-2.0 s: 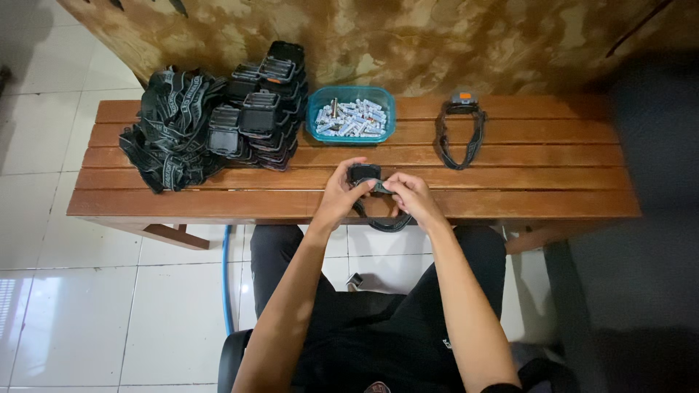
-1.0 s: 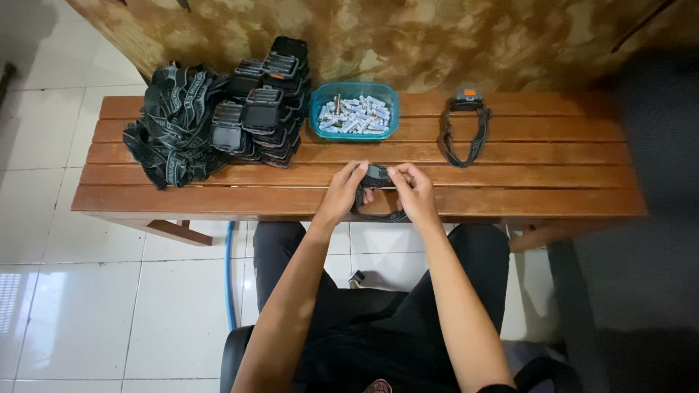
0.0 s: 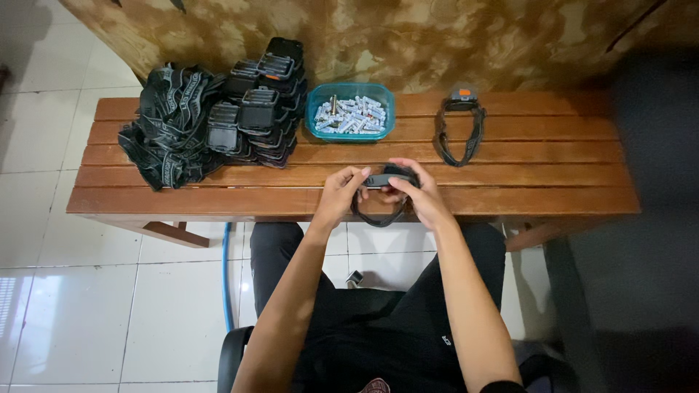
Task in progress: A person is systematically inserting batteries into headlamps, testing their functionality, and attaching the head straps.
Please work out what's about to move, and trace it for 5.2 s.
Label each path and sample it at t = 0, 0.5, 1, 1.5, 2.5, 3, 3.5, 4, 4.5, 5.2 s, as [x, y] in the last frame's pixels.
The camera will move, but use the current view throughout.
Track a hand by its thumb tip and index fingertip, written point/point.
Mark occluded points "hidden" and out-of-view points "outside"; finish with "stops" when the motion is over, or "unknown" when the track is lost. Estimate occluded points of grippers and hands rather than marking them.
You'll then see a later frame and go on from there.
left hand: [367, 170]/[371, 177] [378, 180]/[379, 183] [380, 177]/[379, 179] [381, 181]/[382, 181] [374, 176]/[368, 160] [403, 212]/[396, 203] [392, 192]/[382, 166] [382, 188]/[383, 182] [384, 188]/[384, 188] [375, 176]/[376, 179]
right hand: [389, 180]/[391, 159] [393, 187]/[393, 160] [392, 190]/[392, 166] [390, 192]/[393, 164] [410, 168]/[399, 158] [398, 173]/[402, 156] [405, 167]/[398, 159] [406, 169]/[391, 165] [390, 190]/[389, 165] [386, 186]/[383, 177]

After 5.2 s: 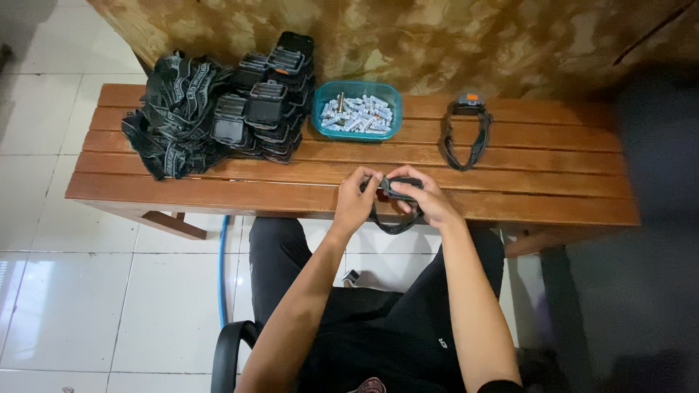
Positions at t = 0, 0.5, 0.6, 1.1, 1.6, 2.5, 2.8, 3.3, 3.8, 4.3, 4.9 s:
headlamp with orange button and strap: [403, 189] [404, 190] [406, 187] [411, 180] [405, 178] [401, 179] [400, 183] [401, 178] [402, 173] [403, 172] [405, 178]
left hand: [380, 175]/[381, 178] [374, 180]/[370, 175] [379, 186]/[370, 169] [357, 174]/[349, 161] [341, 183]/[341, 166] [358, 199]/[352, 197] [366, 204]/[351, 199] [353, 193]/[360, 185] [346, 192]/[346, 182] [336, 191]/[328, 185] [360, 183]/[358, 177]
right hand: [391, 186]/[388, 176] [402, 178]/[394, 167] [408, 175]/[401, 163] [414, 173]/[415, 158] [402, 173]/[410, 159] [384, 185]/[393, 162] [384, 189]/[392, 171] [387, 186]/[404, 161] [392, 185]/[406, 156] [392, 187]/[407, 156] [407, 196]/[410, 158]

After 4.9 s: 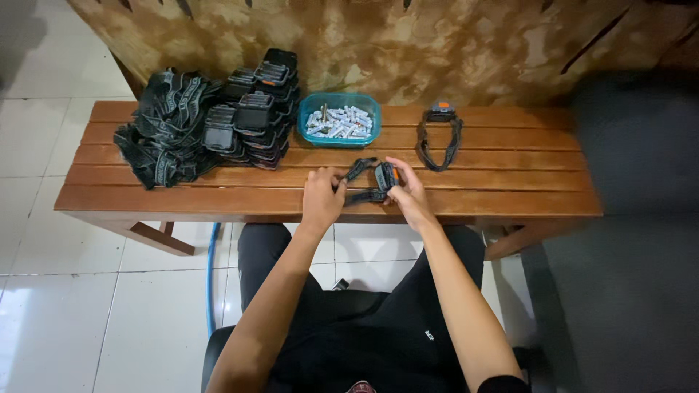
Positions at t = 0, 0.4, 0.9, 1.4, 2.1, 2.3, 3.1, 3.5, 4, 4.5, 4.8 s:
headlamp with orange button and strap: [386, 177] [415, 175] [413, 173] [389, 182] [384, 180] [382, 176] [380, 176] [377, 181] [378, 174] [351, 165] [352, 161]
left hand: [343, 184]/[341, 178] [347, 189]/[343, 184] [371, 202]/[358, 176] [385, 183]/[384, 171] [386, 189]/[381, 171] [381, 182]/[378, 179] [374, 173]/[377, 160] [371, 172]/[378, 169] [369, 168]/[375, 160] [334, 164]/[342, 157] [339, 163]/[342, 155]
right hand: [388, 192]/[389, 157] [413, 182]/[416, 159] [408, 180]/[417, 161] [391, 194]/[395, 165] [388, 183]/[393, 166] [387, 185]/[394, 166] [384, 187]/[388, 168] [385, 179]/[389, 181] [381, 182]/[388, 161] [407, 186]/[407, 166] [413, 186]/[415, 160]

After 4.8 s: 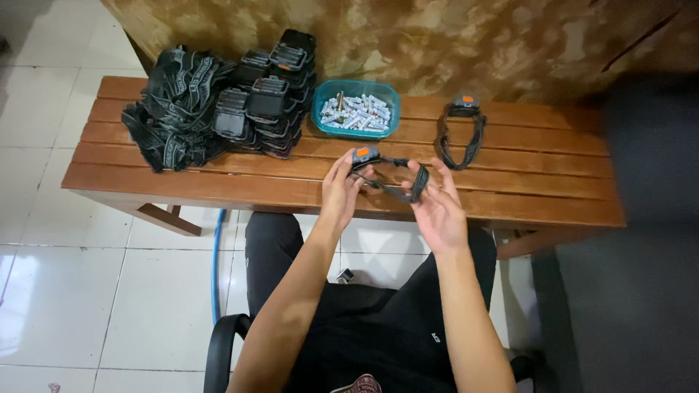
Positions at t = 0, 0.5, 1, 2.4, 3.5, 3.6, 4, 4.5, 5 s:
headlamp with orange button and strap: [365, 157] [361, 164] [366, 168] [386, 179] [465, 115] stops
left hand: [351, 158]/[355, 150] [351, 147]/[353, 160] [354, 149]/[369, 163] [406, 185]/[388, 165] [449, 127]/[445, 125] [450, 128]/[447, 125] [456, 128]/[443, 113] [456, 128]/[462, 91] [458, 131]/[451, 88]
right hand: [428, 189]/[432, 161] [422, 215]/[424, 189] [433, 220]/[437, 183] [397, 200]/[408, 158] [473, 127]/[479, 108] [473, 125]/[478, 107] [470, 129]/[482, 113] [468, 131]/[479, 99] [470, 133]/[491, 105]

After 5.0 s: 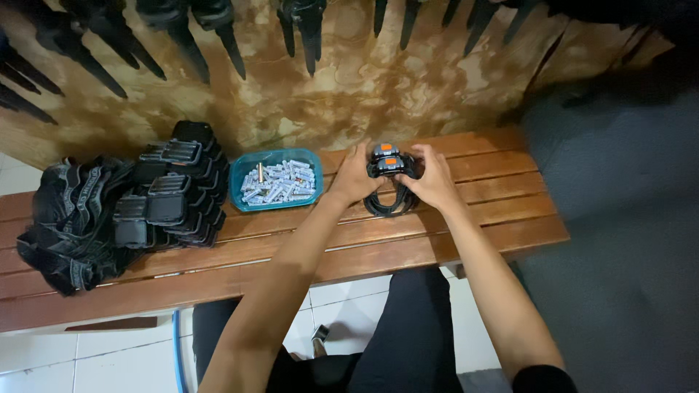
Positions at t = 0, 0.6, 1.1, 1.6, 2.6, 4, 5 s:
black headlamp body with open battery cover: [168, 199] [168, 199] [168, 199] [168, 199] [168, 199] [308, 260] [306, 244]
left hand: [386, 181]/[370, 138] [380, 180]/[370, 158] [382, 216]/[380, 201] [338, 265]/[323, 237] [191, 219]/[125, 205] [302, 283]/[306, 244] [286, 252]/[285, 233]
right hand: [398, 180]/[412, 149] [407, 184]/[412, 154] [401, 210]/[400, 205] [428, 224]/[430, 213] [322, 253]/[331, 224] [324, 279]/[320, 236] [317, 270]/[325, 249]

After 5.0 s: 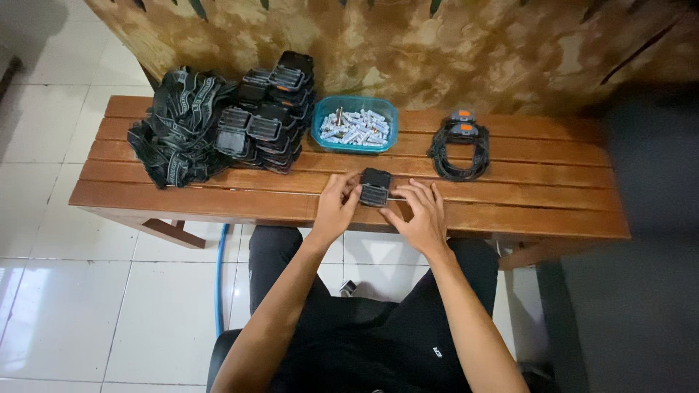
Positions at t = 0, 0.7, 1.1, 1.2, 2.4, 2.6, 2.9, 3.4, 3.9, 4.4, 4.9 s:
black headlamp body with open battery cover: [375, 188] [374, 186] [383, 183] [386, 185] [381, 193] [378, 201] [375, 207] [379, 212] [384, 214] [377, 203] [381, 208]
left hand: [357, 189]/[358, 173] [373, 208]/[372, 186] [379, 209]/[383, 188] [380, 211]/[385, 188] [381, 218]/[357, 177] [383, 217]/[372, 185] [388, 226]/[363, 182] [393, 242]/[369, 181] [396, 241]/[377, 182] [374, 219]/[367, 181] [374, 218]/[379, 186]
right hand: [381, 212]/[392, 195] [385, 206]/[383, 197] [396, 204]/[392, 190] [393, 204]/[393, 192] [395, 204]/[394, 196] [408, 201]/[391, 192] [404, 213]/[395, 214] [407, 227]/[400, 220] [410, 230]/[400, 229] [411, 222]/[403, 215] [411, 210]/[406, 218]

